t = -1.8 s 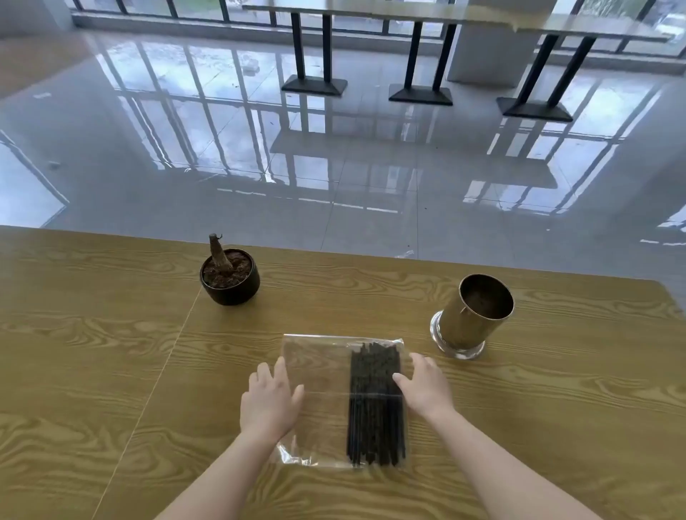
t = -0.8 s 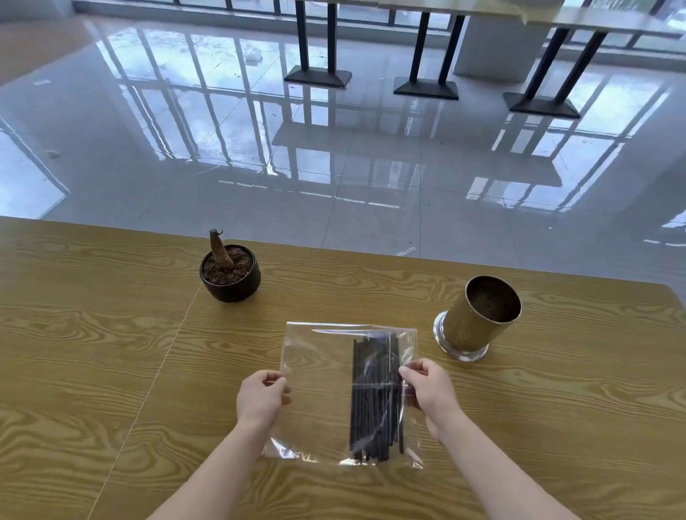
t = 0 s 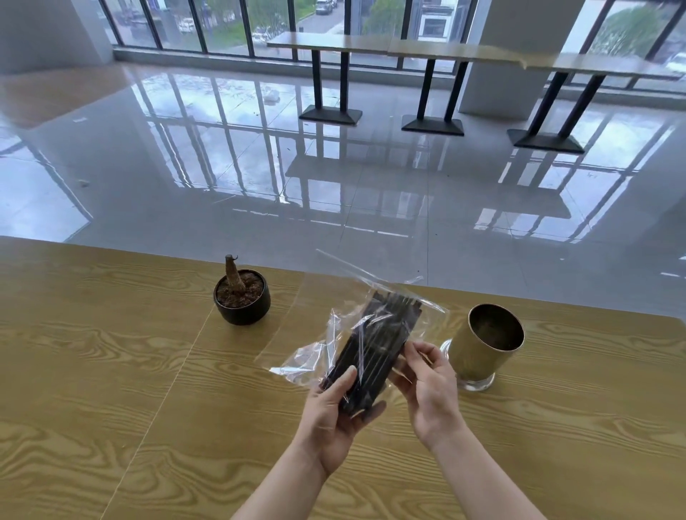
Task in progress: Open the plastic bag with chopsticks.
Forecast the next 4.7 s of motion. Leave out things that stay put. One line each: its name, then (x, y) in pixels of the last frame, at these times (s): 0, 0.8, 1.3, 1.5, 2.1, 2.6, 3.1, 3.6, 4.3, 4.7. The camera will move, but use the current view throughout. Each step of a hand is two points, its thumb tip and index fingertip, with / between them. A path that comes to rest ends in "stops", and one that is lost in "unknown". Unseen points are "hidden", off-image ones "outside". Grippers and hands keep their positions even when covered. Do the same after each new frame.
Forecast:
clear plastic bag: (348, 338) (324, 323) (333, 324) (329, 325) (317, 331) (341, 336) (313, 336) (322, 318) (402, 334) (401, 341)
bundle of black chopsticks: (372, 352) (348, 345) (341, 354) (345, 356) (330, 366) (327, 369) (319, 371) (316, 378) (399, 377) (405, 389)
left hand: (364, 375)/(369, 369) (336, 371)/(332, 353) (328, 383)/(322, 352) (334, 386)/(328, 355) (319, 393)/(313, 360) (305, 406)/(303, 369) (291, 408)/(294, 369) (279, 393)/(280, 369) (400, 279)/(391, 232) (357, 289)/(348, 286)
right hand: (405, 345)/(406, 347) (394, 361)/(393, 354) (432, 318)/(429, 307) (397, 329)/(399, 306) (368, 324)/(369, 329) (451, 265)/(448, 266) (433, 269)/(435, 263) (405, 245)/(402, 247) (396, 244)/(396, 250) (414, 236)/(416, 245)

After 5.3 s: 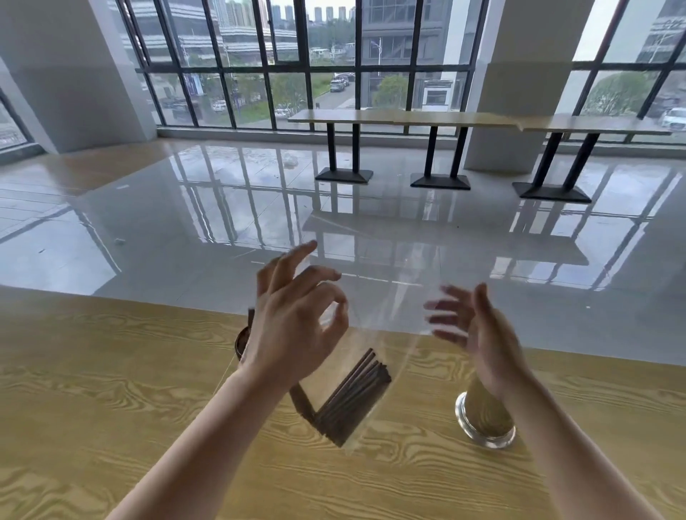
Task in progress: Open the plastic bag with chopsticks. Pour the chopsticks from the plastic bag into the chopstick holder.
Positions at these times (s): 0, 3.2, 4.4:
clear plastic bag: (362, 332) (329, 323) (550, 341)
bundle of black chopsticks: (345, 402) (341, 368) (576, 424)
left hand: (344, 301)/(338, 307) (334, 333)/(330, 331) (535, 369)/(521, 360)
right hand: (474, 292)/(435, 293) (418, 374)/(383, 371) outside

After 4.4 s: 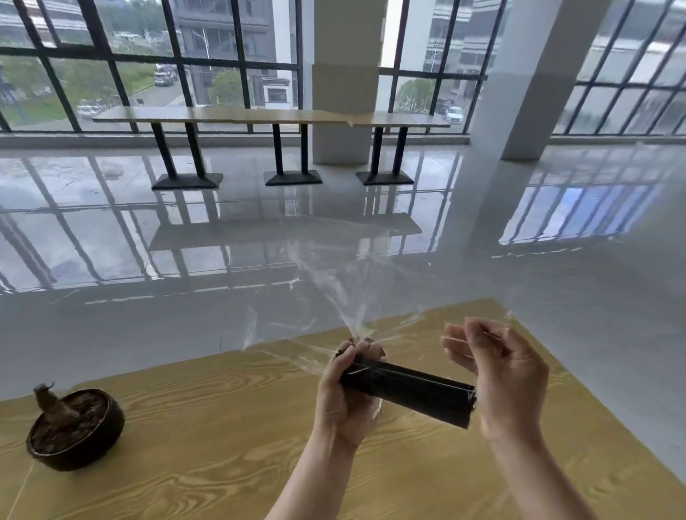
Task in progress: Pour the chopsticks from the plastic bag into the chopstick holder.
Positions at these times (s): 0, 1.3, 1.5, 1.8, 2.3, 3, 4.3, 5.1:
clear plastic bag: (375, 322) (428, 304) (413, 299) (406, 298) (403, 292) (379, 278) (427, 251) (325, 253)
bundle of black chopsticks: (407, 388) (465, 356) (450, 351) (434, 349) (420, 342) (381, 357) stops
left hand: (369, 352)/(361, 344) (436, 346)/(445, 348) (426, 343)/(438, 346) (413, 337)/(426, 339) (402, 333)/(418, 333) (378, 337)/(407, 341) (413, 325)/(415, 324) (263, 326)/(259, 317)
right hand: (472, 328)/(467, 324) (494, 271)/(492, 271) (471, 261)/(470, 261) (450, 265)/(457, 246) (465, 289)/(460, 289) (425, 257)/(426, 259) (502, 214)/(495, 224) (411, 251)/(414, 256)

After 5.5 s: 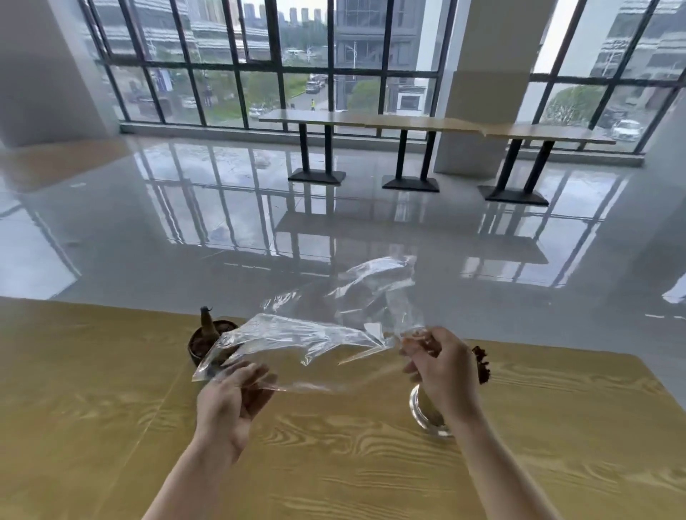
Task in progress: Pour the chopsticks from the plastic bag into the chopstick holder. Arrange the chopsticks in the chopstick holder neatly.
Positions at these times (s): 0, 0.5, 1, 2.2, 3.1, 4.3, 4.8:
clear plastic bag: (322, 330) (290, 433) (283, 423) stops
bundle of black chopsticks: (479, 367) (479, 367) (479, 367) (479, 367) (464, 355) (463, 342) (464, 338)
left hand: (254, 368)/(255, 359) (233, 467)/(223, 466) (222, 490)/(167, 470) (441, 415)/(433, 375) (463, 383)/(446, 345) (456, 352)/(445, 334) (448, 342)/(441, 331)
right hand: (405, 341)/(409, 345) (357, 424)/(372, 435) (359, 454)/(373, 429) (473, 398)/(505, 380) (457, 343)/(462, 340) (457, 346)/(461, 331) (456, 328)/(448, 323)

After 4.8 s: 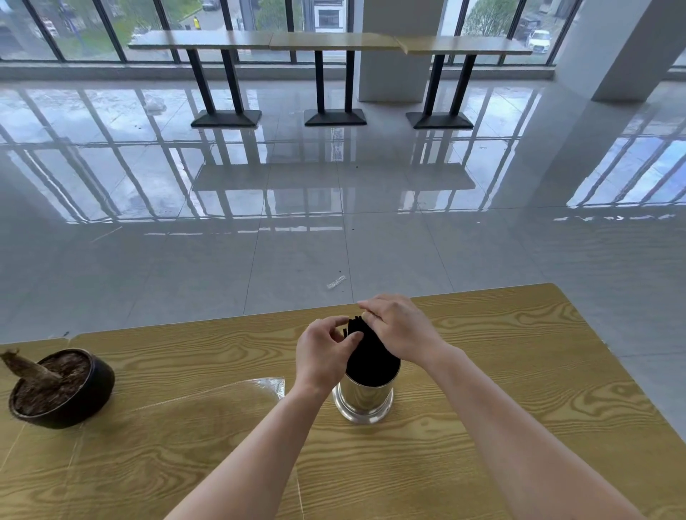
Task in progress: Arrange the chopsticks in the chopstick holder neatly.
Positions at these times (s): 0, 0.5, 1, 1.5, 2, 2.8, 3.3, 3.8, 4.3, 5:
bundle of black chopsticks: (364, 343) (365, 345) (377, 359) (377, 359) (377, 359) (377, 359) (377, 359) (377, 359) (377, 359) (368, 344)
few black chopsticks: hidden hidden (367, 313) (391, 273) (350, 305) (381, 331) (414, 320) (377, 316) (410, 321) hidden
left hand: (359, 330)/(351, 315) (352, 326)/(352, 320) (355, 328)/(355, 323) (344, 334)/(347, 326) (347, 292)/(363, 300) (388, 323)/(395, 338) (316, 293)/(335, 291) (348, 312)/(355, 320) (331, 344)/(332, 346) (349, 336)/(338, 326)
right hand: (367, 311)/(359, 302) (362, 317)/(359, 317) (368, 289)/(369, 290) (433, 238)/(437, 235) (409, 338)/(412, 329) (375, 295)/(372, 286) (424, 291)/(426, 283) (395, 299)/(398, 291) (418, 292)/(422, 295) (377, 339)/(385, 331)

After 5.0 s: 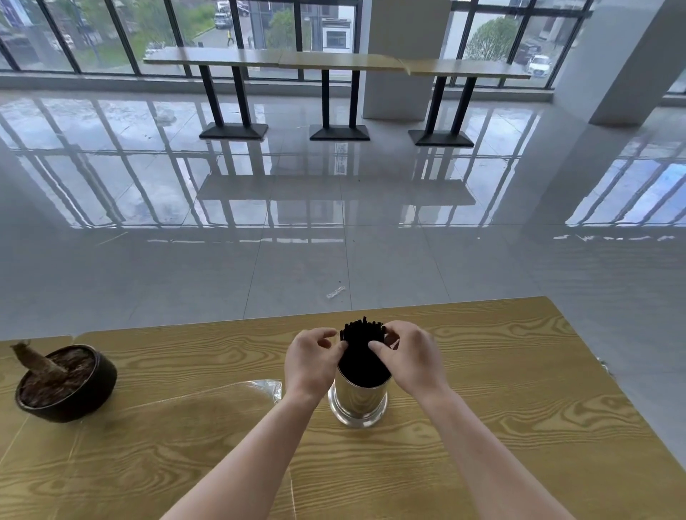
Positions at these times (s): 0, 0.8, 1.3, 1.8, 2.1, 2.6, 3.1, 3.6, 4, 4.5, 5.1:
single black chopstick: hidden hidden hidden hidden (365, 314) (362, 322) (386, 283) (377, 281) (367, 274) (343, 273) (332, 288)
pair of black chopsticks: hidden hidden hidden hidden hidden (353, 340) (339, 340) (309, 283) (360, 305) (338, 297) (331, 307)
left hand: (345, 338)/(336, 329) (346, 340)/(350, 330) (346, 335)/(345, 318) (345, 336)/(346, 332) (343, 323)/(342, 314) (356, 312)/(358, 308) (310, 296)/(306, 288) (258, 305)/(247, 304) (321, 344)/(309, 339) (356, 372)/(339, 358) (339, 306)/(348, 300)
right hand: (372, 342)/(380, 335) (384, 340)/(382, 335) (366, 317)/(356, 298) (366, 311)/(365, 312) (372, 292)/(371, 292) (360, 301)/(356, 294) (418, 248)/(421, 249) (385, 357)/(383, 343) (341, 342)/(339, 341) (337, 341)/(341, 343) (345, 353)/(350, 352)

